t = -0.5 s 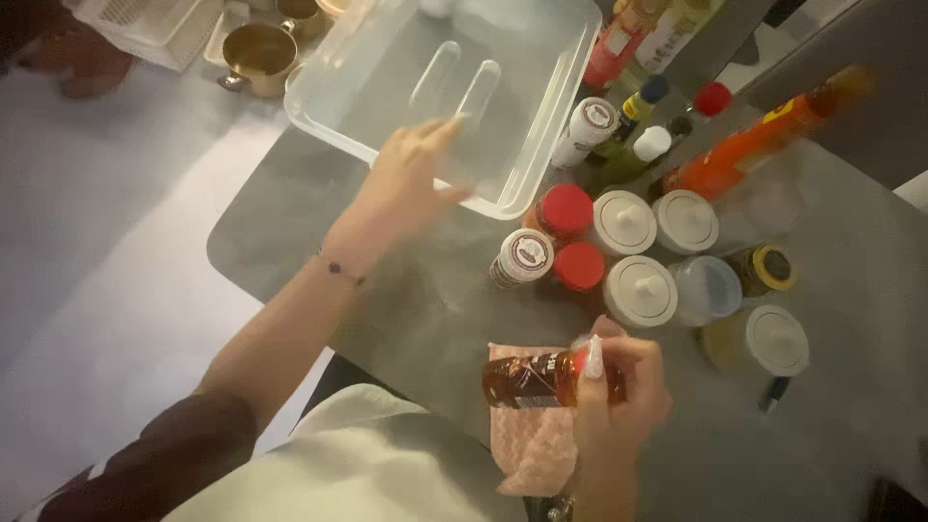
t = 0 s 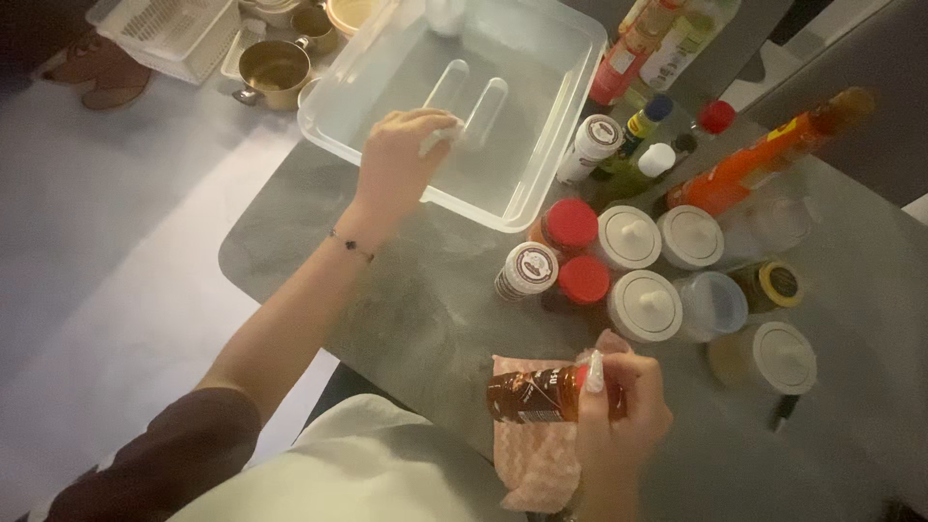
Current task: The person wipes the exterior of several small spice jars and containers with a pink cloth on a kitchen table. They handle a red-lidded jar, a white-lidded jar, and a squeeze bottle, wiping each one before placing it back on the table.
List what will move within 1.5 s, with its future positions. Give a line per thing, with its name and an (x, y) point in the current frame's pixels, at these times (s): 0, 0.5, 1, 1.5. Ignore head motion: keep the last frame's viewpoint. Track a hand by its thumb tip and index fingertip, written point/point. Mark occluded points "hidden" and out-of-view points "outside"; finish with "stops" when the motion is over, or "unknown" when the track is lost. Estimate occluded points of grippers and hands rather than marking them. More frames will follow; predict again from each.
red-lidded spice jar with dark label: (554, 394) (556, 389) (562, 369) (559, 362)
left hand: (448, 137)/(457, 134) (440, 90)/(451, 103) (403, 119)/(449, 95) (406, 83)/(395, 117)
right hand: (595, 371)/(595, 371) (595, 364)/(599, 364) (601, 344)/(603, 349) (607, 344)/(608, 339)

